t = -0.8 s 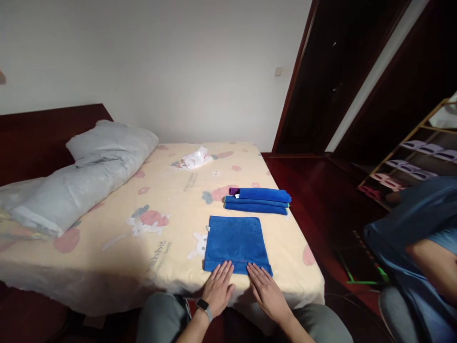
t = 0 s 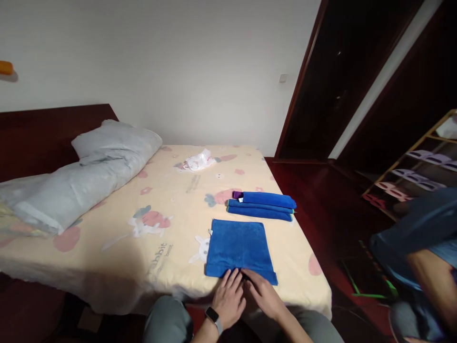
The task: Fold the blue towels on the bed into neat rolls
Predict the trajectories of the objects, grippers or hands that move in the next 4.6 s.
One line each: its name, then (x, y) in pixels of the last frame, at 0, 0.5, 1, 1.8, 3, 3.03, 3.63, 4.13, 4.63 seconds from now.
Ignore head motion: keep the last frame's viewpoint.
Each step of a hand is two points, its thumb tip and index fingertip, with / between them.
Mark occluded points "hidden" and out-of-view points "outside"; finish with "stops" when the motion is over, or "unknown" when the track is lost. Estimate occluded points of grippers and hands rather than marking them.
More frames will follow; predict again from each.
left hand: (246, 297)/(248, 277) (236, 288)/(238, 267) (239, 295)/(241, 272) (240, 296)/(241, 272) (220, 276)/(230, 264) (219, 276)/(229, 263) (210, 278)/(221, 271) (210, 263)/(211, 258) (211, 263)/(215, 258)
right hand: (249, 281)/(241, 269) (253, 240)/(245, 246) (242, 249)/(235, 239) (217, 248)/(208, 238) (277, 289)/(263, 272) (276, 287)/(262, 271) (281, 291)/(268, 279) (275, 274)/(271, 270) (274, 270)/(273, 263)

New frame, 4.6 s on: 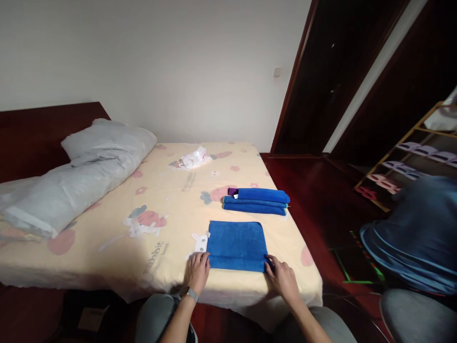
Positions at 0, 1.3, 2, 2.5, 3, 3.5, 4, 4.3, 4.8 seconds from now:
left hand: (207, 259)/(211, 254) (209, 260)/(213, 253) (210, 252)/(209, 246) (222, 260)/(226, 251) (226, 261)/(229, 248) (221, 260)/(227, 249) (209, 263)/(216, 257) (212, 255)/(213, 246) (207, 269)/(215, 265)
right hand: (268, 263)/(267, 257) (267, 266)/(261, 256) (266, 258)/(266, 253) (258, 261)/(255, 252) (253, 268)/(246, 253) (260, 265)/(256, 250) (268, 266)/(262, 260) (268, 265)/(264, 257) (274, 274)/(263, 263)

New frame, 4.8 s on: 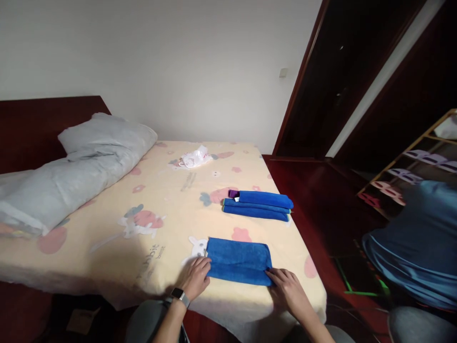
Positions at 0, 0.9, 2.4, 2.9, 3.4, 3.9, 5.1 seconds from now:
blue towel: (239, 261) (239, 261) (238, 262) (238, 254) (236, 252) (237, 251) (238, 242)
left hand: (203, 278)/(212, 273) (231, 273)/(230, 256) (203, 277)/(215, 263) (208, 257)/(210, 248) (208, 252)/(208, 246) (235, 269)/(242, 254) (215, 237)/(212, 242)
right hand: (275, 286)/(263, 273) (254, 273)/(250, 261) (272, 287)/(263, 271) (269, 266)/(266, 263) (267, 260)/(266, 254) (250, 270)/(243, 255) (261, 242)/(266, 244)

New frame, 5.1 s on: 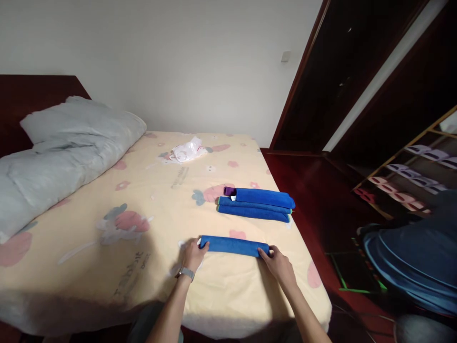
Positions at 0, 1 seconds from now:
blue towel: (234, 247) (271, 206)
left hand: (208, 242)/(204, 247) (241, 200)/(234, 196)
right hand: (260, 247)/(265, 249) (302, 208)/(307, 208)

